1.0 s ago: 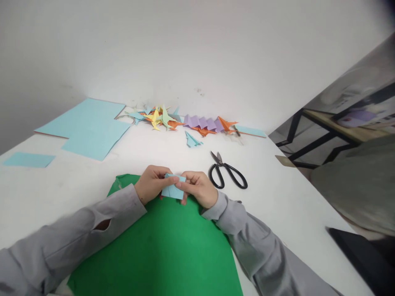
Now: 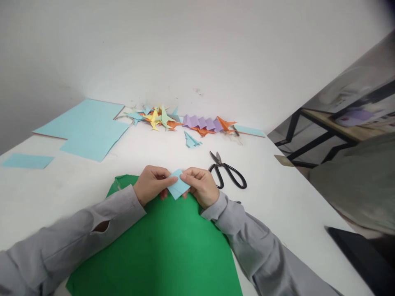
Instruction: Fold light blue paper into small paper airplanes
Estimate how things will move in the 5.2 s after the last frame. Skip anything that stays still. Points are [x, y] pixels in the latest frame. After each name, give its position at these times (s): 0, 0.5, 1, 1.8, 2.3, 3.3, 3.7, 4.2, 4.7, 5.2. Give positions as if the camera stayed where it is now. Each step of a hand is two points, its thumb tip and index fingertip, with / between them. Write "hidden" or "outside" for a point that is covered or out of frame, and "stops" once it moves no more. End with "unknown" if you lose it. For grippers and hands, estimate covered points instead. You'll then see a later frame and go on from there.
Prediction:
left hand: [181, 178]/[173, 187] [180, 181]/[177, 189] [178, 179]/[173, 186] [172, 180]/[174, 181] [179, 181]/[176, 189] [178, 182]/[176, 189] [180, 180]/[177, 186] [178, 174]/[176, 186] [180, 177]/[179, 181] [178, 177]/[179, 176]
right hand: [180, 175]/[182, 180] [177, 179]/[179, 183] [182, 173]/[186, 179] [187, 171]/[189, 175] [182, 173]/[180, 183] [180, 178]/[179, 182] [182, 173]/[182, 180] [179, 177]/[181, 181] [183, 170]/[182, 178] [180, 175]/[181, 180]

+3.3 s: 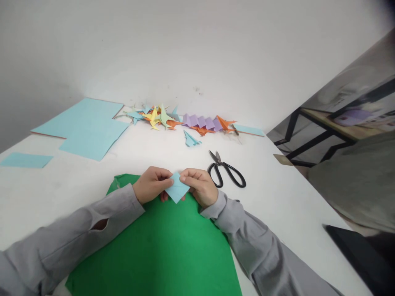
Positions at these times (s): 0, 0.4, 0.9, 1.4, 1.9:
left hand: [177, 182]/[176, 189] [180, 179]/[177, 186] [178, 174]/[176, 186] [180, 176]/[179, 181] [178, 176]/[179, 175]
right hand: [179, 178]/[179, 181] [182, 173]/[182, 179] [179, 176]/[180, 180] [183, 170]/[182, 177] [179, 174]/[180, 179]

